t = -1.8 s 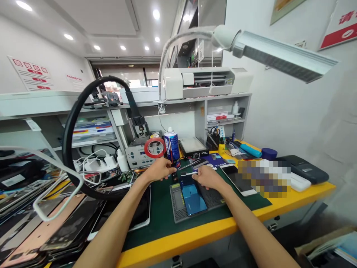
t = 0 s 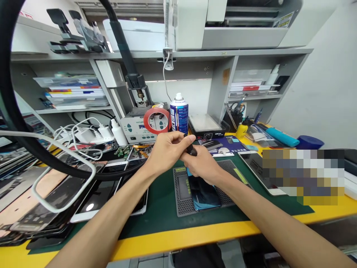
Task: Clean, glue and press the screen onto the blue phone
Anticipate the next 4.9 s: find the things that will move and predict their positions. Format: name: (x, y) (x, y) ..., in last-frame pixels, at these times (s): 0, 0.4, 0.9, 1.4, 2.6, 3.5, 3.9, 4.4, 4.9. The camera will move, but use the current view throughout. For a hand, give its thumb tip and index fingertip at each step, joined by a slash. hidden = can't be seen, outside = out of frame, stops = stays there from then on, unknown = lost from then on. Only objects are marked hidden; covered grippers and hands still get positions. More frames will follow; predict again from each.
small dark glue bottle: (191, 150) (194, 149) (190, 151) (189, 154) (213, 154) (200, 153) (191, 154) (194, 153) (196, 155)
left hand: (195, 137)/(185, 150) (198, 139)/(195, 150) (193, 140)/(187, 144) (192, 141)/(185, 144) (176, 163)/(177, 164) (195, 141)/(193, 150) (192, 138)/(188, 151) (194, 140)/(185, 157) (193, 140)/(198, 145)
right hand: (179, 154)/(191, 159) (182, 151)/(190, 157) (178, 157)/(190, 160) (177, 159)/(189, 162) (205, 148)/(207, 154) (196, 144)/(196, 154) (181, 156)/(182, 156) (184, 166)/(185, 154) (189, 172)/(193, 164)

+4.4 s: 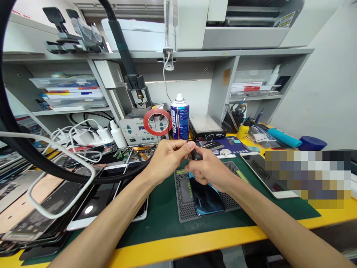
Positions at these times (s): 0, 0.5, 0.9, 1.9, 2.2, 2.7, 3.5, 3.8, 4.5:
small dark glue bottle: (196, 156) (198, 158) (198, 156) (197, 159) (200, 161) (195, 158) (199, 162) (198, 162) (206, 155)
left hand: (196, 142)/(187, 160) (195, 142)/(200, 148) (197, 141)/(199, 148) (199, 144)/(194, 155) (200, 146)/(198, 154) (198, 142)/(190, 153) (201, 146)/(192, 159) (201, 148)/(193, 161) (186, 135)/(199, 142)
right hand: (186, 169)/(187, 156) (191, 176)/(195, 167) (189, 171)/(192, 165) (197, 181)/(196, 169) (210, 180)/(204, 173) (181, 168)/(191, 168) (195, 182)/(201, 174) (204, 183)/(206, 177) (192, 166)/(203, 167)

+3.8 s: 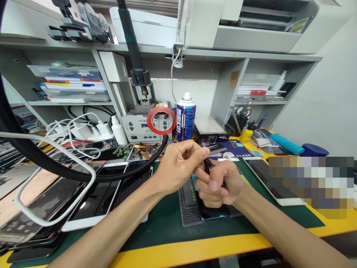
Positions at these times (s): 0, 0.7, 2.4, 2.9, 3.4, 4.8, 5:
small dark glue bottle: (209, 166) (215, 158) (229, 148) (222, 150) (212, 158) (202, 156) (196, 155)
left hand: (213, 152)/(202, 165) (197, 136)/(210, 145) unknown
right hand: (214, 188)/(216, 182) (200, 169)/(211, 171) (211, 152)/(224, 159) (204, 158)/(217, 160) (199, 183)/(207, 171) (205, 159)/(190, 153) (200, 159)/(191, 157)

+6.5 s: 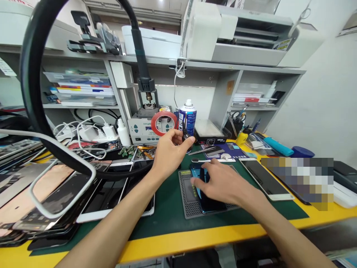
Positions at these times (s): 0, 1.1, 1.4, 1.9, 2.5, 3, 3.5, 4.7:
blue phone: (208, 191) (223, 186) (218, 186) (207, 182) (209, 182) (211, 182) (208, 183) (208, 184)
small dark glue bottle: (185, 137) (187, 138) (187, 141) (175, 163) stops
left hand: (194, 137)/(184, 141) (191, 135)/(186, 137) (191, 136)/(187, 139) (190, 169)/(187, 170) (189, 172)/(187, 174) stops
right hand: (194, 177)/(202, 172) (219, 175)/(218, 176) (212, 176)/(209, 180) (196, 176)/(204, 180) (206, 167)/(213, 177) (219, 172)/(221, 177) (202, 179)/(209, 181) (199, 174)/(216, 176)

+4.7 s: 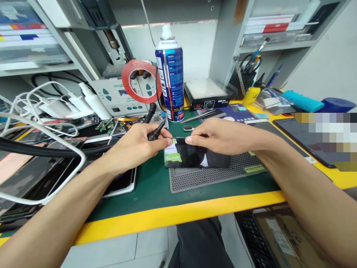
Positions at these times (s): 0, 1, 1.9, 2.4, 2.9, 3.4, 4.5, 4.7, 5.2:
blue phone: (196, 154) (195, 154) (194, 155) (186, 148) (187, 159) (191, 160) (195, 164) (194, 164) (192, 163)
small dark glue bottle: (155, 133) (152, 132) (151, 130) (144, 134) (156, 152) (154, 146) (157, 142) (157, 142) (152, 137)
left hand: (173, 140)/(171, 144) (172, 139)/(169, 139) (170, 137)/(167, 141) (164, 142)/(152, 152) (171, 162)/(164, 151) (170, 156)/(163, 156) (176, 148)/(164, 155) (174, 147)/(162, 157) (166, 147)/(168, 142)
right hand: (186, 143)/(211, 143) (187, 137)/(211, 145) (193, 152)/(212, 154) (201, 147)/(189, 148) (208, 162)/(193, 146) (215, 149)/(198, 146) (214, 151)/(201, 148) (212, 151)/(202, 149) (201, 152)/(199, 153)

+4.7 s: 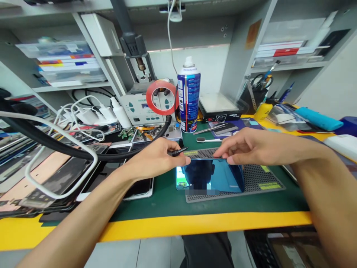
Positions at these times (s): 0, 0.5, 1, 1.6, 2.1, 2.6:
small dark glue bottle: (176, 153) (173, 148) (181, 145) (187, 147) (184, 153) (186, 152)
left hand: (192, 159)/(180, 166) (186, 158)/(187, 154) (191, 153)/(195, 151) (190, 136)/(190, 130) (183, 132)/(190, 139) (186, 131)/(189, 140)
right hand: (228, 165)/(216, 161) (217, 164)/(213, 166) (206, 159)/(206, 155) (185, 160)/(186, 159) (185, 167)/(188, 168) (184, 166)/(196, 163)

